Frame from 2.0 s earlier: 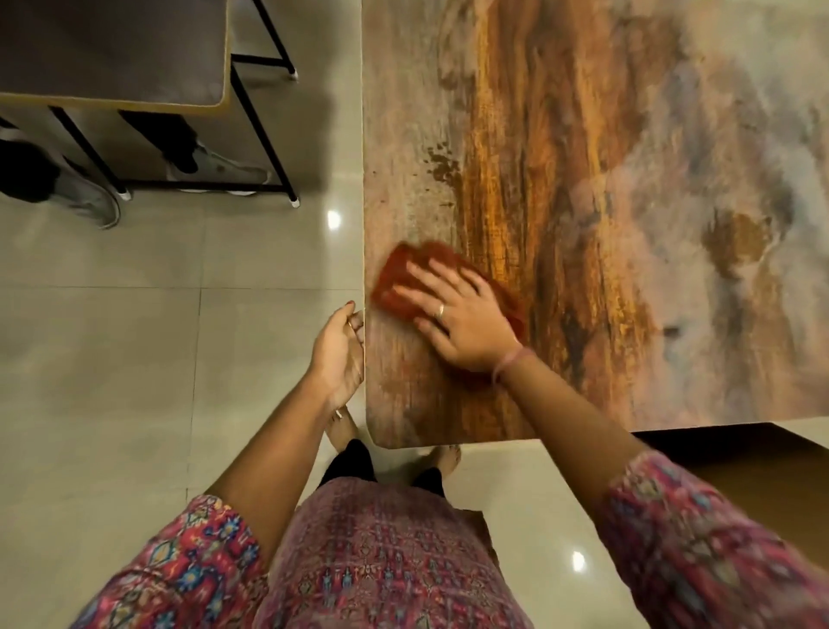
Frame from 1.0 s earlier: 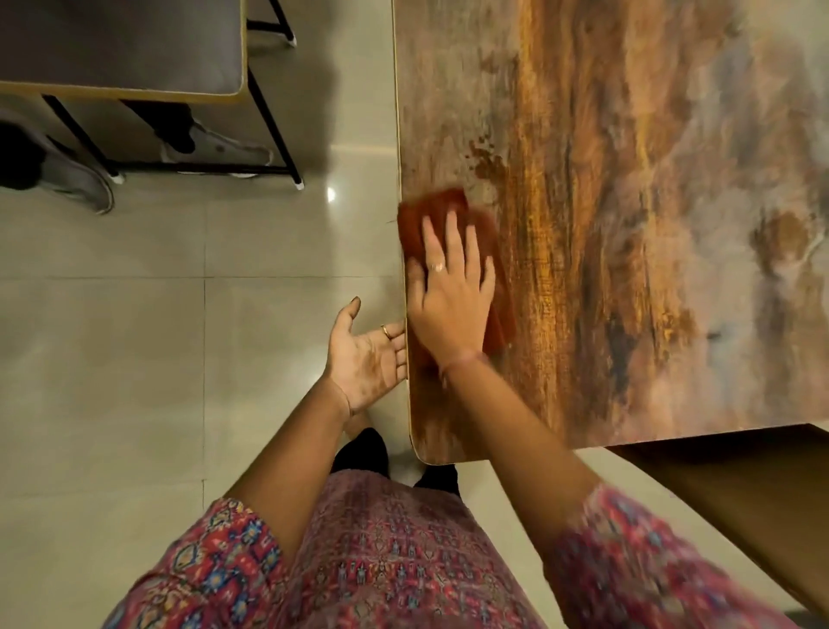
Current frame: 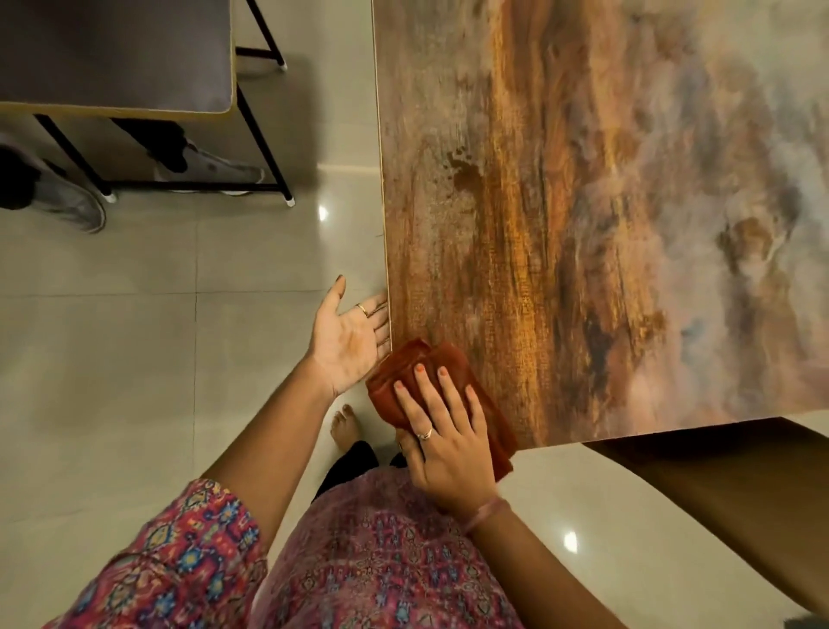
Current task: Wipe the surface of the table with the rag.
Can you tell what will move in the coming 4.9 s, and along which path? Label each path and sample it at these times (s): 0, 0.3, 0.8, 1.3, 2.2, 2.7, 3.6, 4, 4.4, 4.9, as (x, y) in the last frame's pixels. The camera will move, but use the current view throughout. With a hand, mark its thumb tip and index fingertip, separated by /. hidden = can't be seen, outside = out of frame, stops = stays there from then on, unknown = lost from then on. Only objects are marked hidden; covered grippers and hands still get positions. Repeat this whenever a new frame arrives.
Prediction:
rust-red cloth rag: (440, 410) (458, 258) (476, 365) (427, 182) (444, 76) (416, 173) (427, 25) (453, 4) outside (469, 0)
left hand: (346, 277)/(401, 293) (358, 276)/(410, 293) (353, 249)/(411, 269) (346, 243)/(415, 266) (370, 90)/(420, 134) (364, 70)/(417, 110) (385, 82)/(408, 84) (384, 76)/(406, 86) (384, 80)/(405, 77) (385, 77)/(407, 79)
right hand: (401, 433)/(401, 384) (419, 255)/(419, 214) (433, 380)/(428, 337) (389, 174)/(385, 140) (406, 55)/(414, 28) (381, 167)/(386, 138) (395, 7)/outside outside outside outside

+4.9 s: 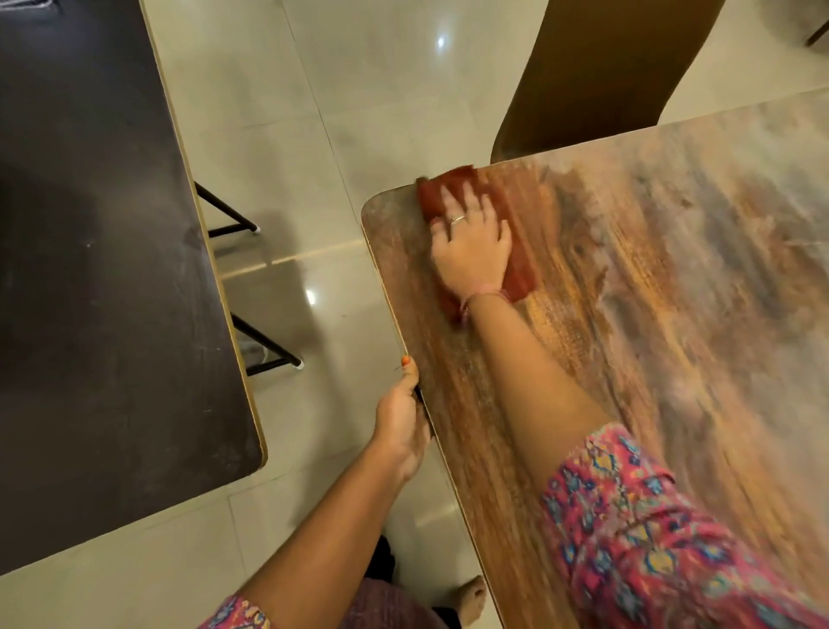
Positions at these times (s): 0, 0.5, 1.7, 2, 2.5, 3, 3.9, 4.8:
rust-red cloth rag: (475, 241) (533, 260) outside outside (513, 439) (426, 270) outside (807, 626)
left hand: (416, 357)/(441, 357) (414, 356)/(443, 354) (424, 406)/(460, 412) (427, 402)/(457, 396) (423, 405)/(464, 405) (423, 416)/(447, 412) outside outside
right hand: (434, 224)/(440, 191) (496, 234)/(507, 206) outside/(518, 596) outside (467, 437)/(466, 389) (381, 264)/(382, 226) outside (778, 592)/(794, 549)

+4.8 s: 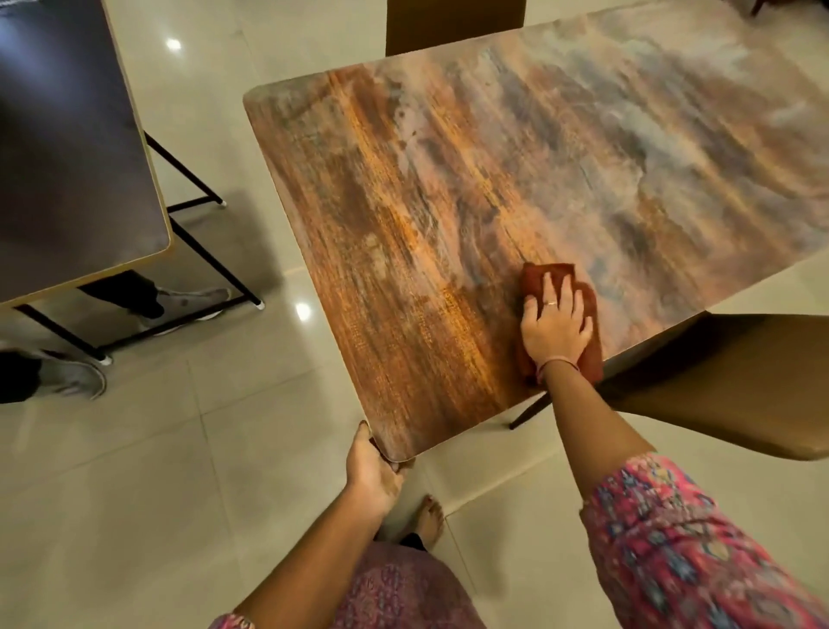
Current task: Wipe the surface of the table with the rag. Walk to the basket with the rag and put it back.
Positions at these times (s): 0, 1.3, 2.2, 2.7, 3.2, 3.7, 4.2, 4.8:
rust-red cloth rag: (560, 324) (396, 275) (475, 355) (412, 426) (416, 505) (571, 549) (758, 609) outside
left hand: (370, 421)/(396, 415) (360, 385)/(386, 385) (364, 400)/(388, 403) (374, 427)/(406, 433) (416, 441)/(454, 470) (583, 518)/(576, 520) (811, 601)/(770, 595) outside
right hand: (532, 298)/(549, 276) (367, 285)/(353, 258) (439, 344)/(446, 310) (375, 415)/(389, 377) (410, 446)/(414, 406) (643, 540)/(592, 495) outside/(789, 592) outside

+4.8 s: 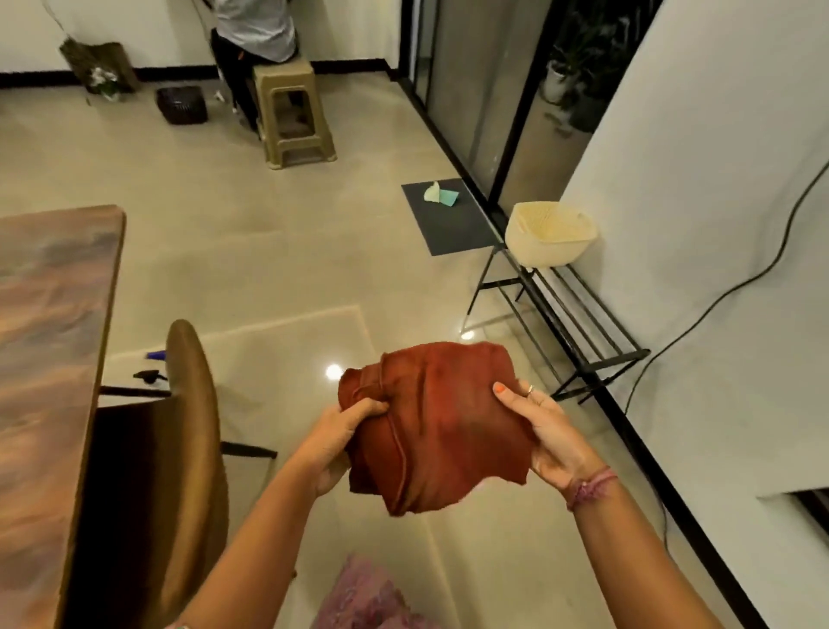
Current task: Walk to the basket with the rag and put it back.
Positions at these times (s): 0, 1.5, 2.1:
rust-red cloth rag: (437, 425) (557, 195) (550, 210)
left hand: (391, 409)/(387, 402) (544, 177)/(523, 180) (549, 206)/(537, 198)
right hand: (494, 390)/(483, 382) (588, 194)/(587, 188) (577, 213)/(576, 211)

